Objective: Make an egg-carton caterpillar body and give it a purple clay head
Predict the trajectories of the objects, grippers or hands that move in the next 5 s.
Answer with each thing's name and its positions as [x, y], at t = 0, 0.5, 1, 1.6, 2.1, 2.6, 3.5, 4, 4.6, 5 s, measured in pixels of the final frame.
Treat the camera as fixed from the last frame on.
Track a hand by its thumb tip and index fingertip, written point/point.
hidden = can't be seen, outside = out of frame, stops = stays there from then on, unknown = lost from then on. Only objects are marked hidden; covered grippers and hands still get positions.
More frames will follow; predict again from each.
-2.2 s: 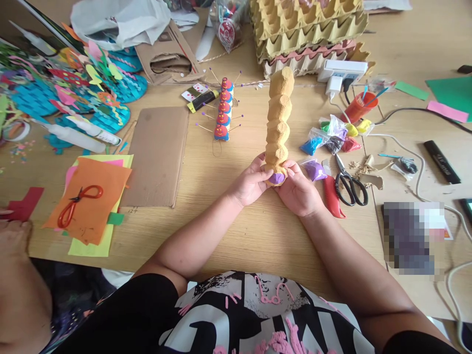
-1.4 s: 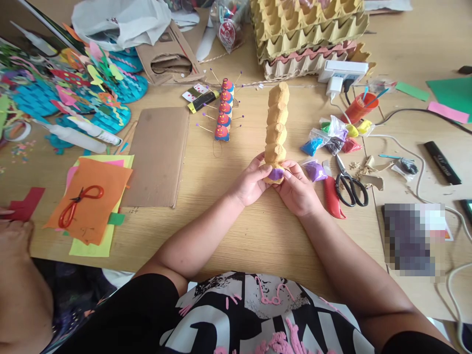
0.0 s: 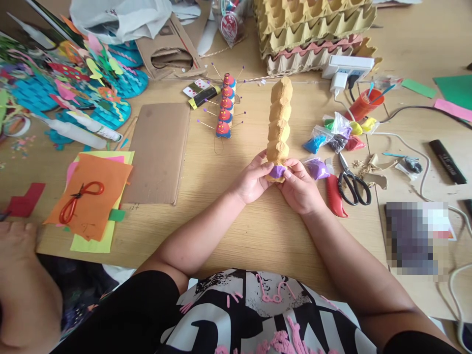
yellow egg-carton strip: [280, 126] [280, 123] [280, 123] [281, 124] [279, 128] [278, 130] [277, 132] [277, 135] stops

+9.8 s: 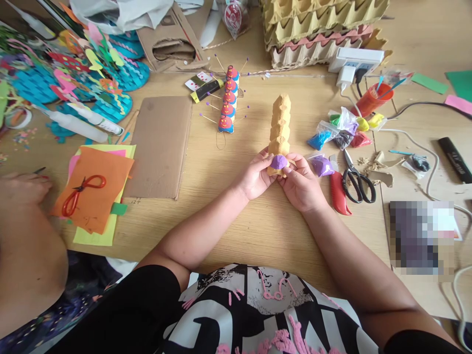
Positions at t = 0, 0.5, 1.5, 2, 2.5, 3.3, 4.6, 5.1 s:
yellow egg-carton strip: [280, 131] [281, 131] [281, 125] [285, 117] [289, 111] [289, 109] stops
purple clay lump: [279, 161] [279, 162] [281, 165] [284, 168] [284, 171] [282, 173] [281, 172] [279, 170]
left hand: [278, 154]/[278, 148] [277, 154]/[278, 147] [281, 154]/[277, 141] [283, 157]/[278, 139] [282, 162]/[278, 140] [283, 166]/[279, 141] [286, 170]/[277, 140] [287, 172]/[277, 138]
right hand: [284, 166]/[289, 158] [282, 168]/[289, 160] [290, 163]/[291, 160] [293, 163]/[292, 159] [292, 164]/[293, 161] [288, 168]/[293, 164] stops

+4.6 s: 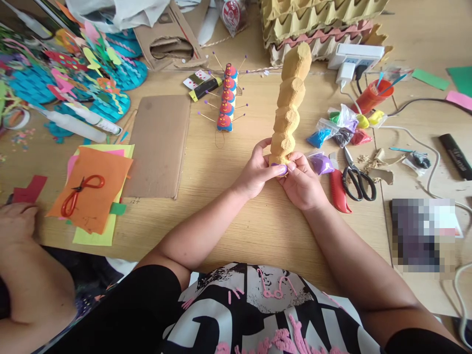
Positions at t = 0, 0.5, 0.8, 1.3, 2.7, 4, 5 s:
yellow egg-carton strip: [289, 107] [292, 105] [293, 102] [294, 106] [289, 114] [294, 112] [286, 121]
left hand: [286, 168]/[276, 138] [286, 169]/[276, 136] [287, 169]/[279, 136] [282, 158]/[280, 139] stops

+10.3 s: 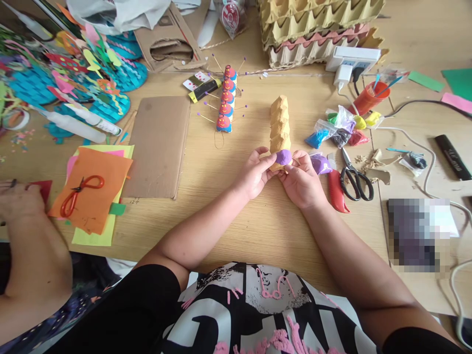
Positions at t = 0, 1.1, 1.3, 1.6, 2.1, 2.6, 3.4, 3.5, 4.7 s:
right hand: [284, 165]/[295, 158] [285, 166]/[296, 158] [286, 166]/[295, 159] [286, 164]/[295, 160] [286, 164]/[295, 158] [286, 163]/[296, 158] [289, 161]/[296, 156] stops

